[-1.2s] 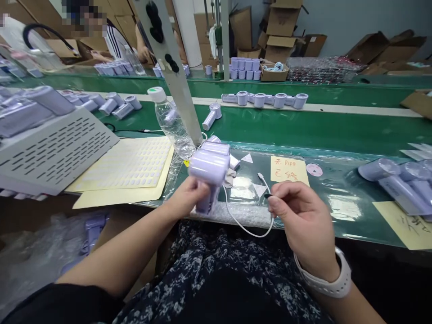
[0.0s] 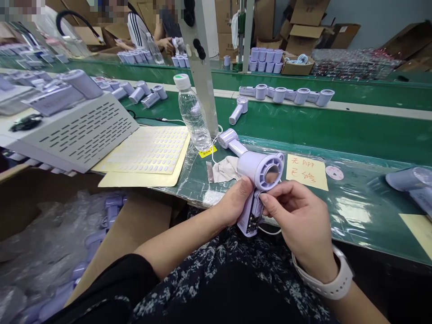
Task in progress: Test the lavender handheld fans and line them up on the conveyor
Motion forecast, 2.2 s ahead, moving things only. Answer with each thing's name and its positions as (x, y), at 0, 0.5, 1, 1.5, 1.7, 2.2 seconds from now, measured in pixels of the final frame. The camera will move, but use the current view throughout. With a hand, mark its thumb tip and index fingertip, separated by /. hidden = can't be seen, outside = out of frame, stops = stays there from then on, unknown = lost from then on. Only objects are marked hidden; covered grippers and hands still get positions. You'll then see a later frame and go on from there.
lavender handheld fan: (257, 186) (277, 214) (295, 191) (291, 196) (296, 195) (295, 195)
lavender handheld fan: (265, 163) (262, 166) (250, 193) (249, 182) (253, 184) (259, 188)
left hand: (244, 174)/(272, 187) (258, 219)/(261, 197) (247, 191)/(260, 169) (252, 181)/(264, 186) (258, 194)/(263, 175) (260, 196)/(259, 172)
right hand: (256, 192)/(268, 197) (271, 202)/(264, 184) (300, 210)/(283, 186) (303, 181)/(278, 196) (312, 184)/(286, 187) (301, 180)/(288, 170)

